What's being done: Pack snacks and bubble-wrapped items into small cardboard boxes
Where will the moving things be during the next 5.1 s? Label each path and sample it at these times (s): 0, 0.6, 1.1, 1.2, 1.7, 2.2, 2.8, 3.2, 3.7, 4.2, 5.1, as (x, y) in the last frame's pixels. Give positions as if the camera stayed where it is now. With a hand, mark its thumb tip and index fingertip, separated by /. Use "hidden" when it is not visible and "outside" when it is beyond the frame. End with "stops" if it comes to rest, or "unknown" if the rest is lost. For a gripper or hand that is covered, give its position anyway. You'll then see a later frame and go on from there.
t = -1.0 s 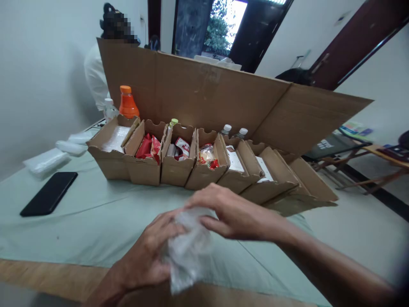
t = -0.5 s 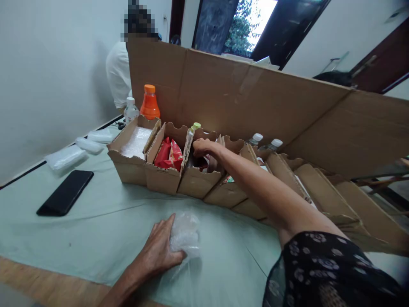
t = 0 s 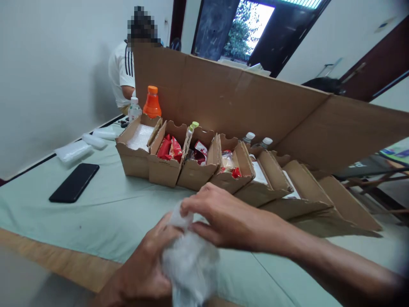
bunch of bubble wrap: (190, 260) (166, 224) (158, 251) (141, 232) (127, 227) (34, 225) (101, 161) (103, 160) hidden hidden (103, 162)
small bubble wrap sheet: (141, 136) (141, 136) (141, 136) (141, 136) (127, 95) (91, 153) hidden hidden hidden hidden hidden
cardboard box with red snack packets: (345, 207) (345, 207) (345, 207) (345, 207) (345, 207) (345, 207) (345, 207) (345, 207) (345, 207) (365, 264) (283, 240)
left hand: (179, 271)/(182, 246) (162, 233)/(164, 206) (151, 266)/(157, 232) (146, 235)/(148, 211) (133, 230)/(133, 204) (48, 231)/(43, 213) (99, 172)/(113, 149) (94, 166)/(100, 154) unknown
right hand: (196, 214)/(191, 215) (168, 159)/(168, 163) (162, 187)/(160, 192) (149, 142)/(147, 143) (128, 101)/(135, 104) (94, 143)/(99, 138) (200, 233)/(197, 226) (217, 259)/(214, 252) (369, 284)/(366, 263) (349, 264)/(344, 268) (340, 280)/(310, 255)

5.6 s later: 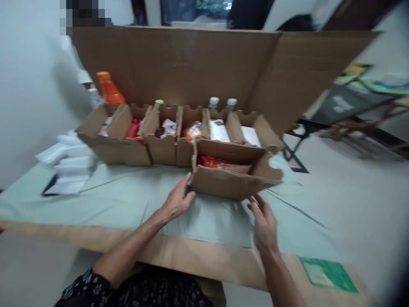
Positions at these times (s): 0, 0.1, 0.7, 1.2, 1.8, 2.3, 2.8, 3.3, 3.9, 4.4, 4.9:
bubble wrap strip: (67, 183) (67, 183) (67, 177) (87, 198) (141, 211) (176, 257) (180, 219) (185, 220) (177, 243) (160, 222) (159, 214)
left hand: (192, 193)/(193, 175) (181, 205)/(184, 188) (61, 171)/(60, 166) (99, 203)/(94, 213) (144, 219)/(123, 187) (154, 225)/(152, 231) (168, 224)/(172, 202) (172, 234)/(174, 208) (155, 220)/(153, 221) (159, 193)/(165, 183) (152, 230)/(158, 224)
right hand: (253, 203)/(252, 192) (241, 216)/(246, 205) (165, 245)/(161, 236) (148, 214)/(133, 199) (175, 216)/(171, 221) (221, 232)/(224, 247) (193, 224)/(190, 207) (217, 234)/(219, 217) (204, 241)/(207, 236) (169, 246)/(170, 228) (178, 243)/(180, 226)

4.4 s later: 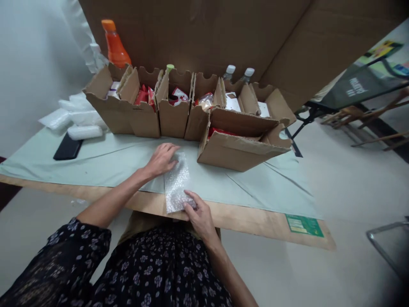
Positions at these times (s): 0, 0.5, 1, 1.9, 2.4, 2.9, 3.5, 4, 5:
cardboard box with red snack packets: (242, 141) (242, 141) (242, 141) (242, 141) (242, 141) (242, 141) (242, 141) (246, 148) (238, 148)
bubble wrap strip: (178, 182) (179, 175) (179, 175) (179, 177) (180, 181) (183, 177) (207, 198) (296, 124) hidden
left hand: (172, 161)/(178, 152) (168, 191)/(172, 186) (170, 189)/(172, 175) (168, 186)/(172, 180) (172, 189)/(177, 183) (171, 185)/(170, 175) (199, 197)/(204, 188) (211, 150)/(221, 149) unknown
right hand: (184, 203)/(182, 191) (192, 199)/(192, 188) (186, 188)/(186, 177) (185, 185)/(181, 182) (186, 190)/(180, 186) (188, 182)/(184, 178) (211, 199)/(210, 200) (298, 128)/(301, 120) (273, 158)/(278, 145)

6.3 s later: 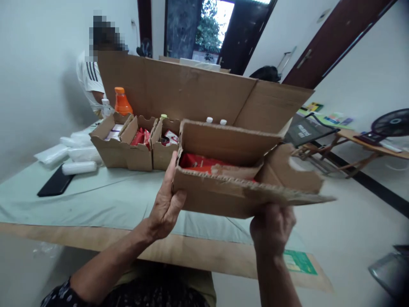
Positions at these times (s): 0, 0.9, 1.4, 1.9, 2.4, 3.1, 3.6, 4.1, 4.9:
cardboard box with red snack packets: (240, 175) (247, 207) (256, 190) (263, 177) (269, 166) (265, 158) stops
cardboard box with white carton: (241, 149) (241, 149) (241, 149) (241, 149) (241, 149) (240, 159) (272, 241) (217, 192) (204, 173)
left hand: (183, 185)/(176, 153) (212, 252)/(210, 214) (263, 247)/(267, 215) (202, 225)/(214, 218) (188, 225)/(196, 220) (189, 221)/(195, 218) (206, 226)/(205, 199) (193, 203)/(190, 189) (177, 192)/(176, 180)
right hand: (262, 193)/(254, 180) (261, 223)/(259, 215) unknown

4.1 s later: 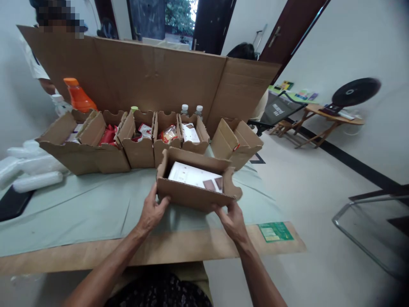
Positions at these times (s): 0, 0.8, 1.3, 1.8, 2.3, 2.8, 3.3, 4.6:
cardboard box with white carton: (196, 182) (180, 164) (183, 167) stops
long bubble wrap strip: (38, 181) (38, 181) (38, 181) (81, 197) (155, 224) (154, 220) (159, 231) (162, 222)
left hand: (173, 197)/(169, 183) (157, 188)/(155, 176) (103, 191)/(106, 181) (60, 203)/(60, 199) (138, 221)/(140, 210) (151, 233)/(138, 194) (113, 242)/(123, 227) (112, 219)/(108, 214)
right hand: (218, 207)/(219, 198) (152, 180)/(154, 170) (173, 206)/(158, 188) unknown

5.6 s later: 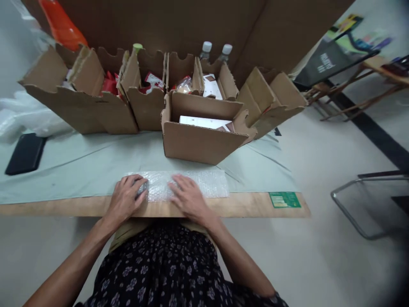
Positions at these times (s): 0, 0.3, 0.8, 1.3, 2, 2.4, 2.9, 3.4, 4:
long bubble wrap strip: (179, 184) (176, 184) (172, 189) (117, 178) (133, 174) (134, 173) (134, 173) (132, 175) (135, 186)
left hand: (145, 188)/(148, 180) (133, 183)/(131, 173) (124, 189)/(125, 188) (103, 216)/(108, 200) (116, 201)/(112, 181) (124, 194)/(119, 175) (122, 203)/(130, 195) (125, 200)/(128, 189) (126, 198)/(129, 187)
right hand: (171, 194)/(169, 183) (241, 185)/(242, 179) (216, 183)/(217, 180) (128, 128)/(113, 119) (146, 192)/(144, 180) (144, 210)/(134, 198) (145, 198)/(139, 194) (144, 192)/(135, 190) (145, 195)/(139, 189)

